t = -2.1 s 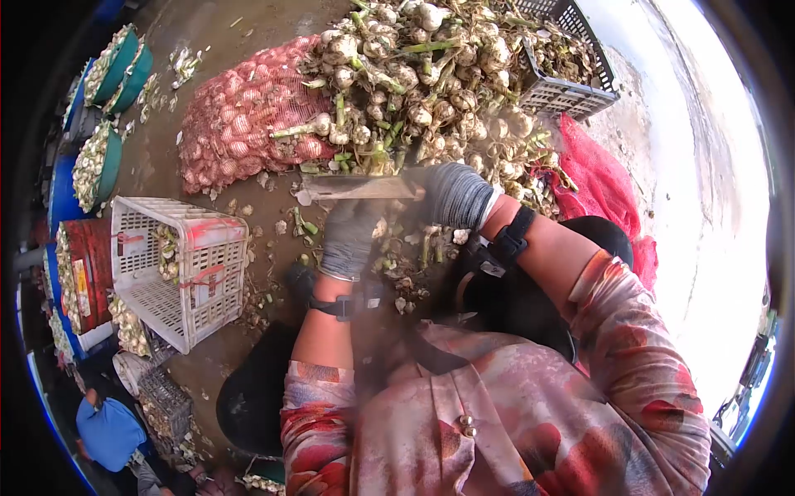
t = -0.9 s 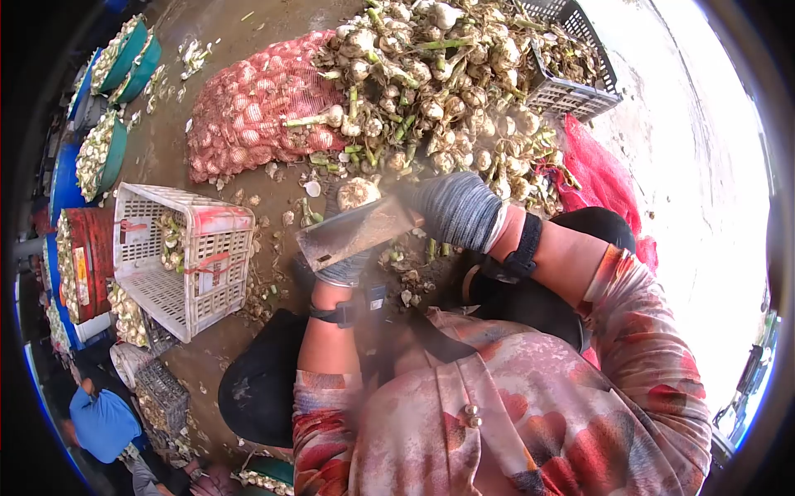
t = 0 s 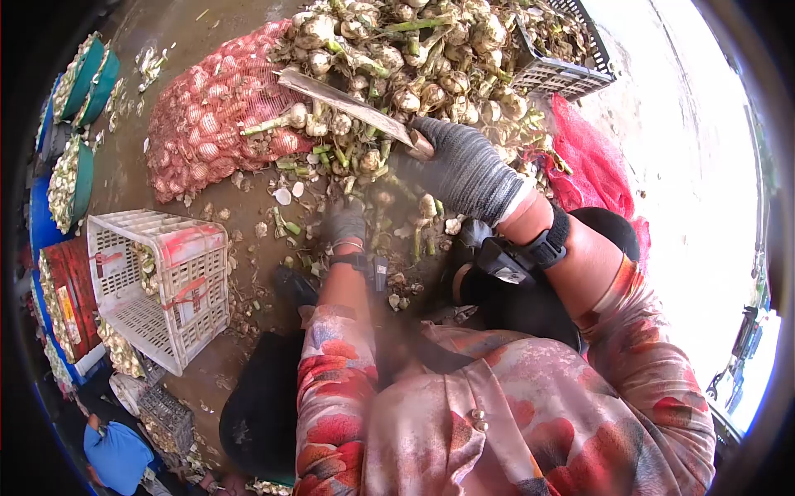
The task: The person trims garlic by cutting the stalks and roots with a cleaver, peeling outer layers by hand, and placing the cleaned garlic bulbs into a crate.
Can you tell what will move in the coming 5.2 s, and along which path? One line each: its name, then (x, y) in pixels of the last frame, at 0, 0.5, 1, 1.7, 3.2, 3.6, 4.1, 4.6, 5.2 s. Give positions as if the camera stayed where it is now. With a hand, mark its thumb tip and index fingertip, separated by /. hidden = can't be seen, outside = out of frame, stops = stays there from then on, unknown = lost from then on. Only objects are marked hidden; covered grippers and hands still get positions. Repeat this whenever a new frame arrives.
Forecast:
cleaver: (352, 108) (438, 51) (375, 131) (363, 108) (357, 100) (361, 162) (344, 256) (341, 263) (379, 134)
garlic bulb: hidden hidden hidden hidden hidden (372, 200) (342, 214) (345, 211) (339, 228)
left hand: (351, 198)/(346, 200) (340, 200)/(326, 186) (365, 208)/(355, 194) (367, 215)/(340, 188) (349, 209)/(336, 205) (385, 200)/(369, 195) (370, 244)/(352, 210) (370, 245)/(359, 217) (378, 234)/(333, 197)
right hand: (396, 160)/(412, 147) (430, 124)/(446, 112) (413, 173)/(424, 163) (368, 197)/(384, 191) (395, 152)/(410, 140) (410, 191)/(419, 174) (420, 241)/(408, 231) (423, 249)/(409, 240) (387, 197)/(397, 192)

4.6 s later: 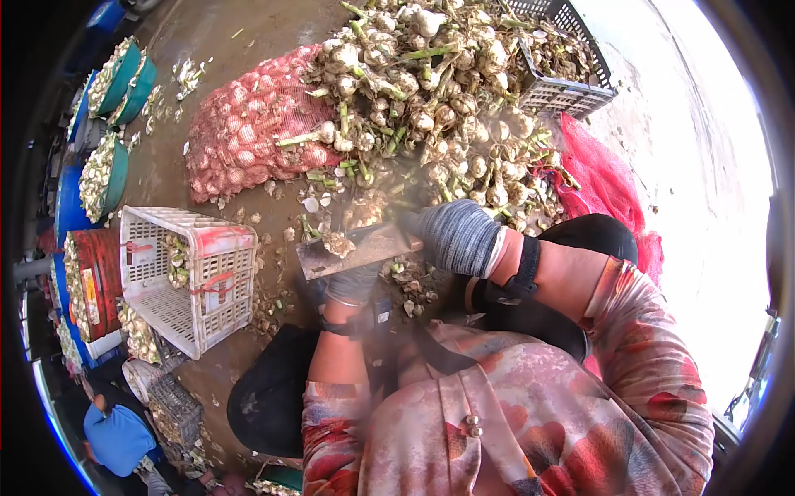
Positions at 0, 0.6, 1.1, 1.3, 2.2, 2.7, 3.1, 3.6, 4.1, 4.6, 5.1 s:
cleaver: (356, 250) (392, 146) (350, 231) (401, 182) (356, 235) (391, 134) (375, 128) (367, 209) (376, 127) (367, 163) (371, 238)
garlic bulb: (364, 212) (357, 220) (348, 203) (364, 248) (352, 207) (167, 282) hidden hidden hidden hidden hidden
garlic bulb: hidden hidden hidden hidden hidden hidden hidden (381, 195) (367, 221) (352, 199) (363, 208)
left hand: (385, 243)/(376, 217) (388, 227)/(353, 194) (378, 221)/(375, 210) (361, 222)/(364, 214) (370, 228)/(374, 212) (177, 266)/(188, 238) (389, 203)/(387, 192) (388, 220)/(390, 206) (391, 218)/(369, 187) (375, 197)/(379, 182) (386, 235)/(370, 210)
right hand: (427, 242)/(415, 234) (397, 196)/(408, 196) (400, 238)/(396, 214) (428, 210)/(436, 194) (415, 229)/(414, 215) (420, 183)/(433, 175) (408, 178)/(420, 175) (415, 220)/(417, 209) (382, 188)/(400, 193) (401, 199)/(411, 189) (426, 222)/(420, 210)

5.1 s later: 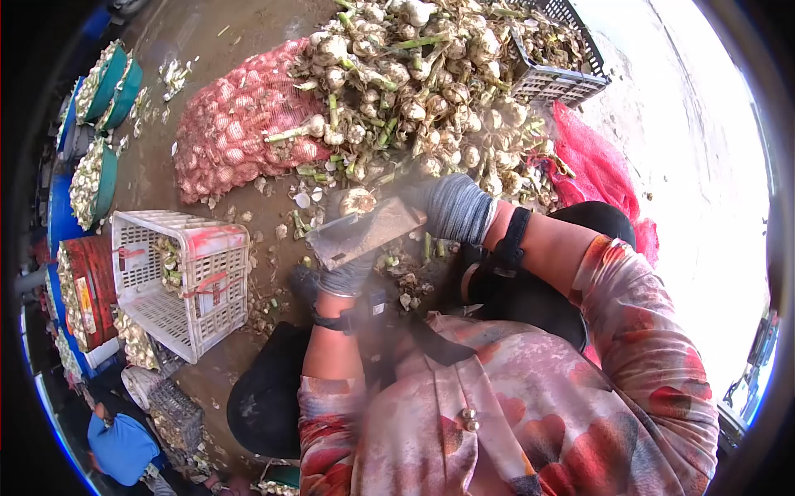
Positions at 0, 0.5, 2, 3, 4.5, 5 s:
cleaver: (365, 232) (436, 62) (384, 120) (395, 243) (440, 145) (428, 180)
garlic bulb: (356, 202) (171, 286) hidden hidden hidden hidden
garlic bulb: hidden hidden (402, 217) hidden (418, 217) (386, 233)
left hand: (381, 229)/(364, 203) (185, 236)/(196, 221) (402, 201)/(382, 181) (421, 244)/(430, 228) (435, 230)/(415, 173) (372, 201)/(372, 185)
right hand: (422, 214)/(415, 202) (430, 110)/(446, 108) (414, 191)/(410, 175) (464, 242)/(458, 221) (438, 215)/(442, 192) (464, 214)/(469, 201)

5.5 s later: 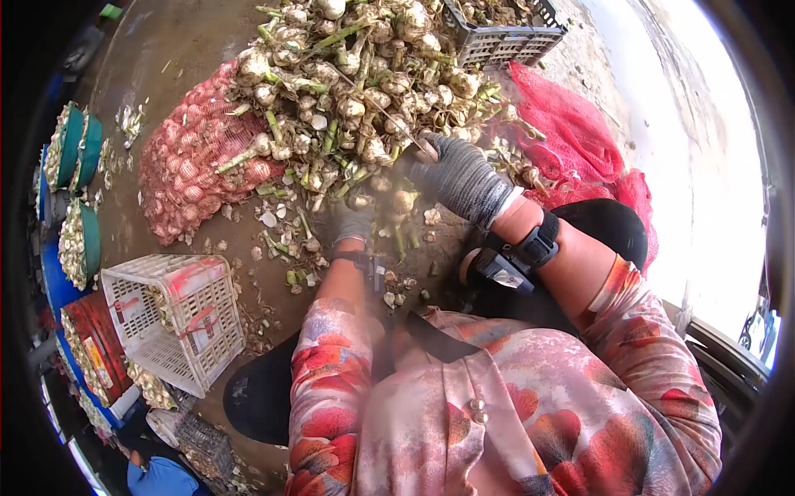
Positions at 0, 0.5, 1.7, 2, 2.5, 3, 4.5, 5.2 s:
cleaver: (383, 112) (358, 193) (330, 280) (340, 270) (332, 170) (322, 251) (370, 194) (361, 120)
garlic bulb: (359, 200) hidden (336, 225) (340, 226) (359, 241) (340, 205) hidden hidden
garlic bulb: hidden hidden hidden hidden hidden hidden (372, 179) (329, 204)
left hand: (362, 201)/(347, 196) (379, 197)/(376, 185) (360, 253)/(354, 229) (364, 256)/(356, 235) (365, 237)/(332, 209) (359, 234)/(357, 219) (373, 223)/(379, 193) (337, 206)/(331, 194)
right hand: (402, 171)/(413, 160) (412, 208)/(416, 193) (406, 261)/(389, 246) (408, 249)/(393, 232) (358, 237)/(379, 238) (371, 268)/(368, 226) (413, 212)/(420, 196) (366, 203)/(384, 193)

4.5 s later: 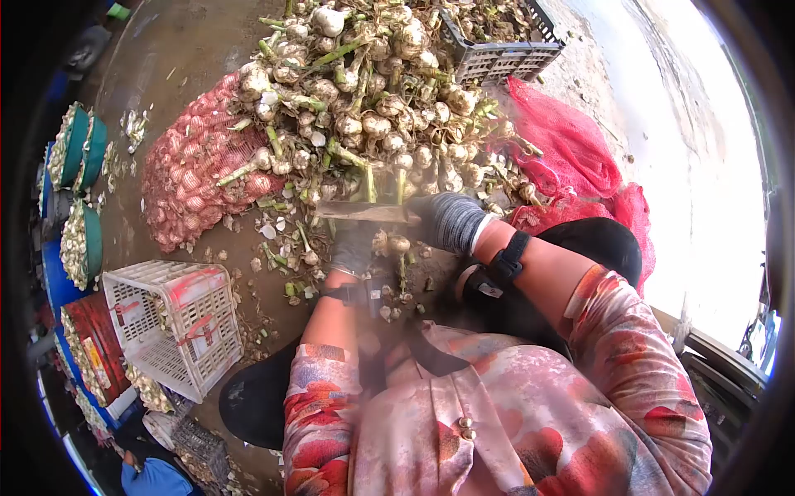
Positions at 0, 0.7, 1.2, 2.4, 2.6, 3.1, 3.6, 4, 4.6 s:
cleaver: (365, 212) (355, 142) (318, 271) (350, 159) (352, 205) (334, 264) (388, 171) (335, 193) (400, 121)
garlic bulb: (369, 196) (324, 223) (317, 227) hidden hidden hidden hidden hidden hidden
garlic bulb: hidden hidden hidden hidden hidden (336, 224) (334, 264) (350, 254) (161, 329)
left hand: (370, 239)/(376, 209) (331, 225)/(326, 213) (348, 247)/(349, 235) (380, 222)/(368, 202) (371, 214)/(371, 207) (358, 250)/(336, 224) (371, 269)/(337, 242) (354, 248)/(321, 221) (173, 306)/(185, 282)
right hand: (407, 231)/(414, 215) (358, 224)/(378, 213) (386, 259)/(377, 244) (387, 205)/(400, 190) (399, 221)/(407, 206) (407, 257)/(394, 245) (420, 200)/(429, 195) (357, 262)/(364, 233) (410, 177)/(422, 174)

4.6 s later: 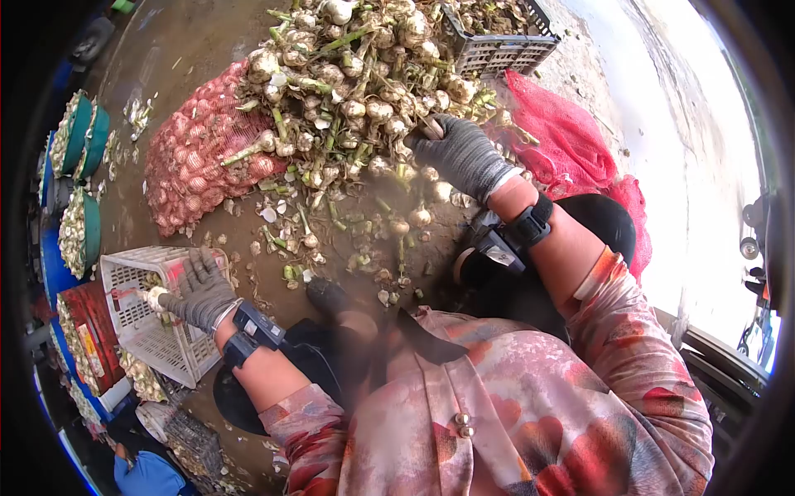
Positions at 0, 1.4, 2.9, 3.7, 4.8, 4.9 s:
cleaver: (404, 97) (361, 132) (377, 133) hidden (398, 113) (400, 118)
garlic bulb: hidden (330, 191) (261, 239) hidden hidden hidden
left hand: (171, 274)/(185, 254) (356, 208)/(349, 182) (285, 236)/(249, 224) (268, 334)/(267, 326) (349, 203)/(339, 196) (354, 203)/(349, 193)
right hand: (413, 148)/(424, 147) (365, 194)/(379, 195) (413, 164)/(420, 155) (427, 190)/(426, 184) (413, 158)/(424, 151) (413, 158)/(426, 155)

